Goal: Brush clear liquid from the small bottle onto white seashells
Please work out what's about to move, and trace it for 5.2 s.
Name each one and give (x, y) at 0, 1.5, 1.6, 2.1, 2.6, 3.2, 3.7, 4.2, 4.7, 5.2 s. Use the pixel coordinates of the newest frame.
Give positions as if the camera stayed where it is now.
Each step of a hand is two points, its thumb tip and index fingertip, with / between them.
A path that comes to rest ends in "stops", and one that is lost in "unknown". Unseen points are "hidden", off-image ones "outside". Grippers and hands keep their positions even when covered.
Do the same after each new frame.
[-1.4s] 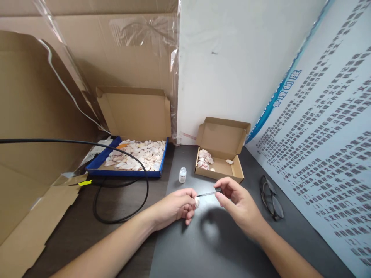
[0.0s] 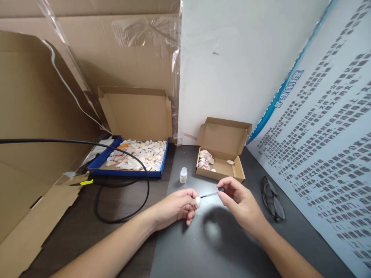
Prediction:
black bottle cap with applicator brush: (217, 192) (216, 194) (214, 195) (217, 193) (217, 194) (217, 198) (214, 199) (216, 201) stops
right hand: (218, 192)/(217, 190) (218, 195)/(216, 193) (216, 196)/(216, 194) (217, 195)/(216, 193) (217, 197)/(217, 194) (216, 200)/(216, 197) (216, 201)/(215, 197) (216, 203)/(215, 201) (215, 206)/(213, 203) (216, 206)/(215, 203)

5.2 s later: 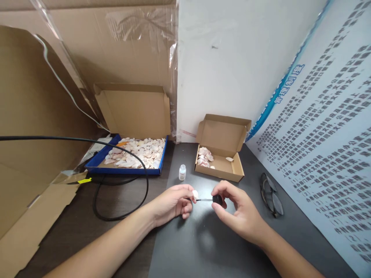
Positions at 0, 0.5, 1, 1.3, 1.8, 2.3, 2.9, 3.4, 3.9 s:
right hand: (215, 203)/(213, 199) (214, 200)/(213, 197) (215, 199)/(213, 195) (216, 197)/(214, 194) stops

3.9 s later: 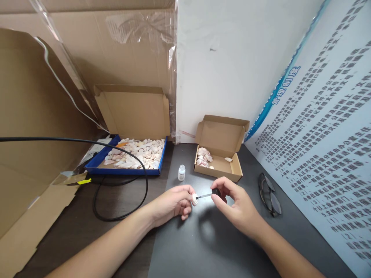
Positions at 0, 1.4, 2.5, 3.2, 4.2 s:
left hand: (196, 200)/(193, 197) (195, 200)/(193, 196) (194, 202)/(192, 199) (197, 212)/(198, 204) (197, 217)/(195, 205)
right hand: (214, 195)/(213, 193) (215, 194)/(215, 193) (209, 197)/(207, 195) (211, 199)/(209, 198) (208, 201)/(206, 198)

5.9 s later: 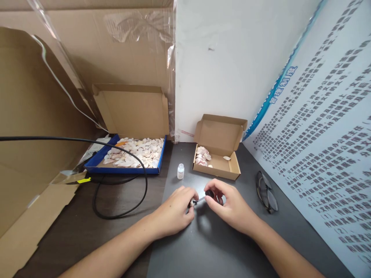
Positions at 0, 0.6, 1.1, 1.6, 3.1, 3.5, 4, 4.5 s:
left hand: (188, 208)/(197, 205) (191, 204)/(195, 202) (188, 205)/(195, 202) (190, 204)/(196, 199) (189, 200)/(192, 199) (188, 203)/(190, 198) (184, 205)/(188, 202) (187, 203)/(188, 201)

